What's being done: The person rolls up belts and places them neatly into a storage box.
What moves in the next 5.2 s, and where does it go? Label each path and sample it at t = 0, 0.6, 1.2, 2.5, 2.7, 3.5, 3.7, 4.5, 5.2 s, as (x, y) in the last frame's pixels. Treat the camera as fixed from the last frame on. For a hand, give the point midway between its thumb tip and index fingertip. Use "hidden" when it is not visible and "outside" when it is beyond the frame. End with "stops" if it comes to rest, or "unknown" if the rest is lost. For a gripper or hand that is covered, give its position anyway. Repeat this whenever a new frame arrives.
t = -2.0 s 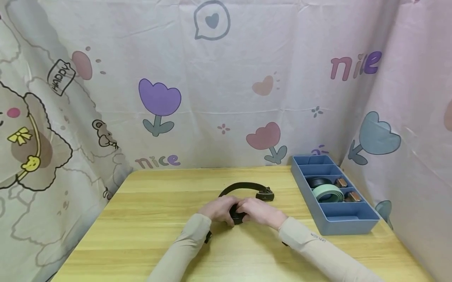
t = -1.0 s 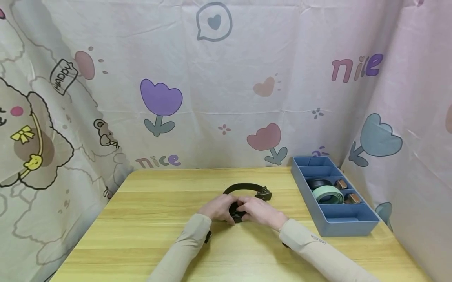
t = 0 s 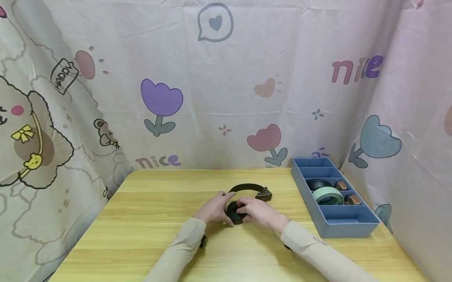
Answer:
right hand: (235, 220) (237, 215) (259, 202) (228, 213) (228, 214) (230, 215) (231, 214) (230, 216) (235, 207)

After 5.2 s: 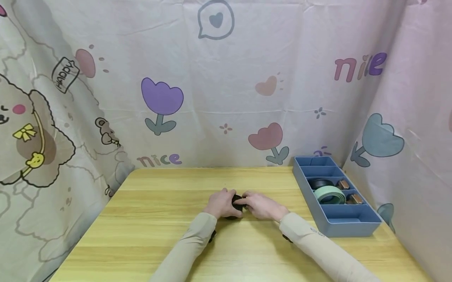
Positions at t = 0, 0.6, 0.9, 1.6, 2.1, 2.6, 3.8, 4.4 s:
black belt with metal buckle: (237, 204) (235, 208) (235, 208) (241, 207) (242, 206) (241, 204) (298, 188) (336, 188)
left hand: (235, 209) (231, 213) (230, 216) (233, 216) (234, 214) (237, 209) (284, 210) (305, 222)
right hand: (236, 206) (232, 212) (234, 212) (236, 217) (242, 208) (238, 206) (297, 192) (336, 192)

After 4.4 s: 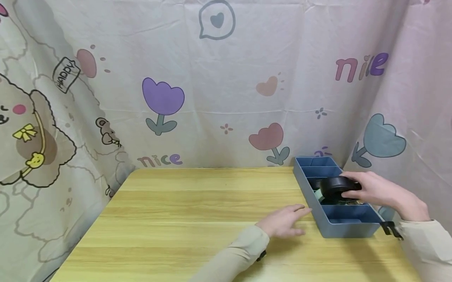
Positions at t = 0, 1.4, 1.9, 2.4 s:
black belt with metal buckle: (338, 189) hidden hidden (338, 215)
left hand: (306, 223) (323, 241) (312, 237) (279, 221)

